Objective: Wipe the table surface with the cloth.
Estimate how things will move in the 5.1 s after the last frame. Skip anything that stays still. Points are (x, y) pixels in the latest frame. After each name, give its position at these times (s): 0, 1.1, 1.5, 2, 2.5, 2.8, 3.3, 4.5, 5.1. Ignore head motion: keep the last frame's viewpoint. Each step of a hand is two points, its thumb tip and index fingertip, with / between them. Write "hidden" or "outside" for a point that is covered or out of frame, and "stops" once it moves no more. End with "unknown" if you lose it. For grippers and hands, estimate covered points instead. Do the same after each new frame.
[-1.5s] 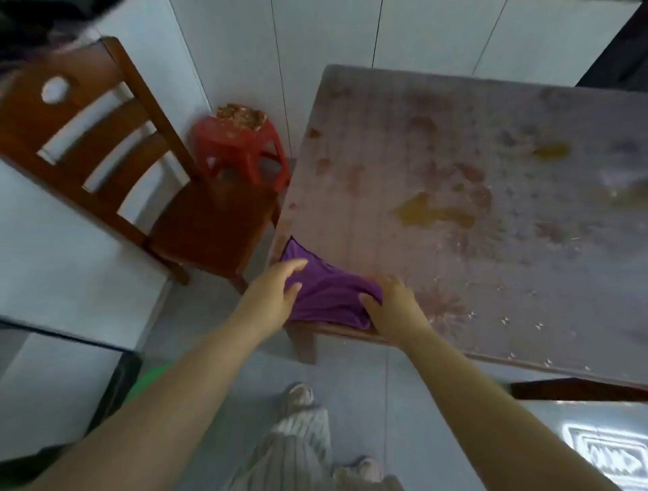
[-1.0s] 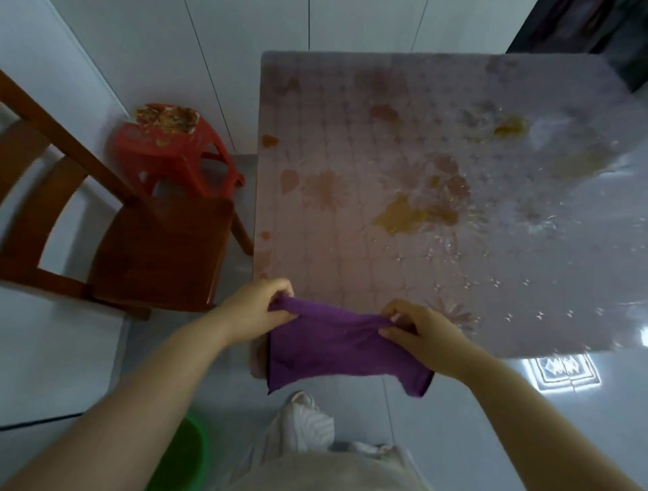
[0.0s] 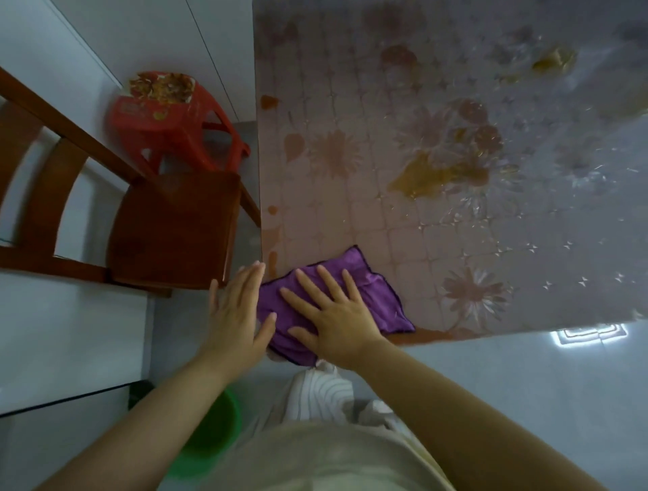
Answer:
purple cloth: (332, 302) (550, 200) (429, 187) (503, 169) (373, 248) (483, 191) (322, 244) (571, 276) (569, 276)
left hand: (279, 310)/(260, 260) (389, 286)/(368, 249) (398, 271)/(369, 236) (349, 296)/(320, 261) (323, 287)/(296, 255) (305, 302)/(276, 264) (296, 305)/(273, 267) (365, 296)/(348, 255) (552, 327)/(527, 281)
right hand: (289, 328)/(282, 285) (516, 202)/(517, 172) (380, 208)/(371, 179) (461, 168)/(464, 143) (347, 288)/(325, 260) (440, 200)/(440, 172) (282, 290)/(268, 256) (527, 296)/(526, 262) (542, 308)/(523, 272)

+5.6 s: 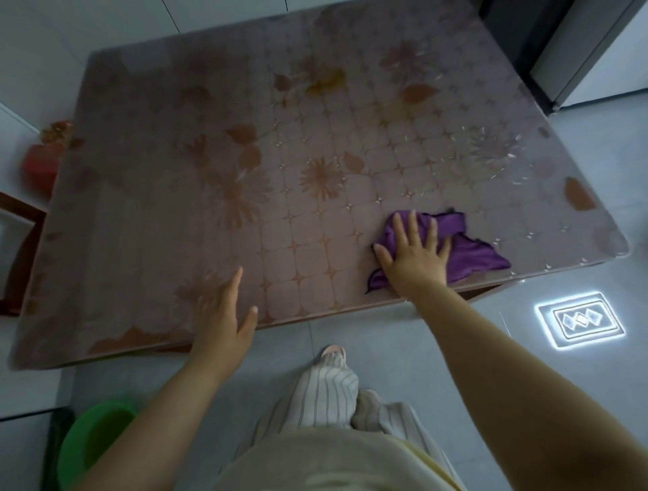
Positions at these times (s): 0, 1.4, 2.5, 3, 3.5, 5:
purple cloth: (437, 250) (526, 215) (539, 143) (497, 150) (489, 87) (503, 157)
left hand: (255, 306)/(239, 266) (388, 239)/(370, 210) (497, 232)/(452, 202) (494, 233)/(451, 204) (560, 217)/(524, 210) (563, 235)/(527, 235)
right hand: (376, 243)/(397, 213) (472, 221)/(480, 188) (525, 160)/(506, 135) (482, 174)/(454, 161) (477, 108)/(454, 97) (518, 180)/(484, 182)

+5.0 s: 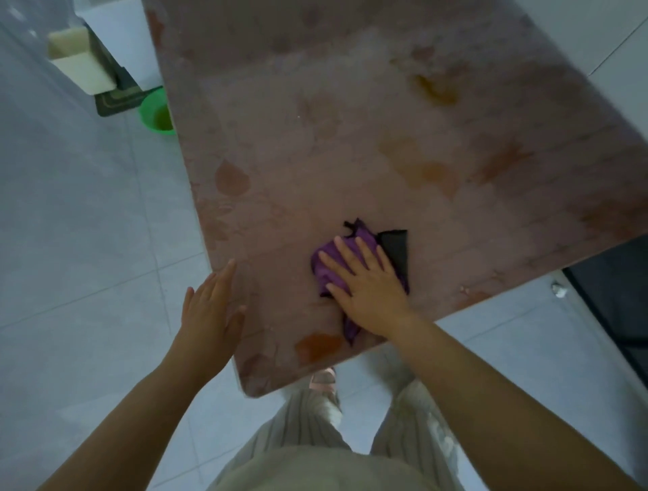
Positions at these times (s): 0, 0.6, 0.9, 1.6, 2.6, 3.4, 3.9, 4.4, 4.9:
purple cloth: (359, 268) (353, 293) (550, 205) (591, 212) (576, 121) (393, 146) (480, 114) (356, 225) (487, 136)
left hand: (241, 303)/(232, 260) (330, 330)/(306, 294) (418, 287)/(394, 248) (409, 241)/(385, 210) (451, 236)/(408, 218) (414, 246)/(379, 218) (373, 268)/(337, 237) (340, 284)/(307, 249) (343, 272)/(312, 239)
right hand: (328, 282)/(323, 249) (333, 331)/(309, 302) (510, 226)/(507, 193) (547, 213)/(554, 182) (527, 117)/(528, 97) (359, 179)/(352, 149) (440, 121)/(437, 100) (345, 263)/(320, 239) (443, 144)/(444, 120)

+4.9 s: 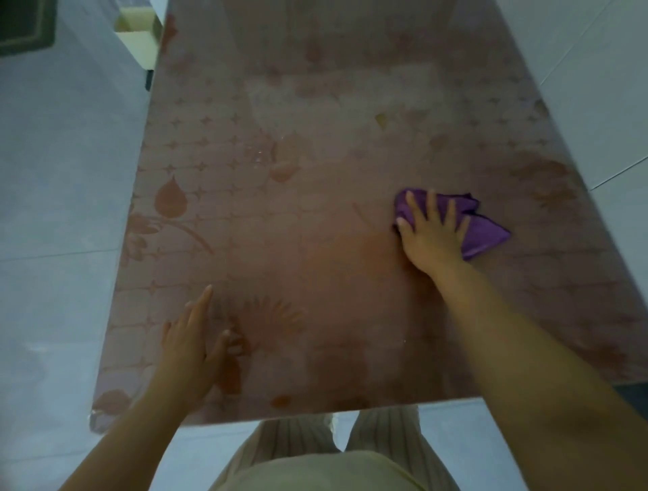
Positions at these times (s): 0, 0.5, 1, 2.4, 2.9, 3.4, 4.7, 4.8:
purple cloth: (448, 223) (379, 292) (547, 297) (167, 269) (168, 251) (194, 98) outside outside
left hand: (228, 331)/(210, 288) (299, 335)/(279, 291) (387, 395)/(352, 353) outside outside (34, 46)/(45, 24) outside outside
right hand: (398, 219)/(410, 192) (355, 328)/(340, 293) (495, 314)/(501, 276) (124, 267)/(142, 234) (143, 223)/(179, 211) (171, 81)/(198, 73) outside outside

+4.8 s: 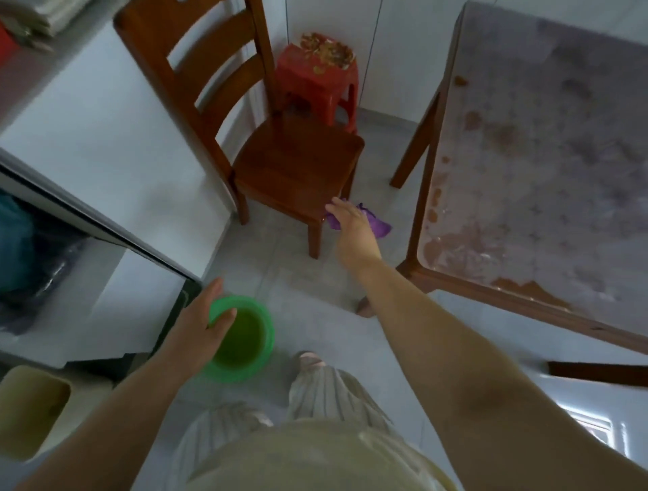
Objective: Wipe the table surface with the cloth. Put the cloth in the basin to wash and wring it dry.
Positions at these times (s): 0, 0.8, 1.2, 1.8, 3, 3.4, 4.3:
purple cloth: (362, 222) (198, 302) (225, 333) (236, 334) (239, 327) (233, 331) (219, 340)
left hand: (237, 308)/(225, 275) (185, 305)/(191, 284) (220, 328)/(222, 315) (231, 335)/(237, 321) (234, 326)/(241, 331) (235, 319)/(240, 328) (231, 328)/(225, 341)
right hand: (347, 236)/(330, 202) (198, 308)/(204, 286) (221, 343)/(230, 326) (237, 342)/(239, 329) (233, 329)/(233, 328) (240, 319)/(237, 324) (206, 349)/(208, 346)

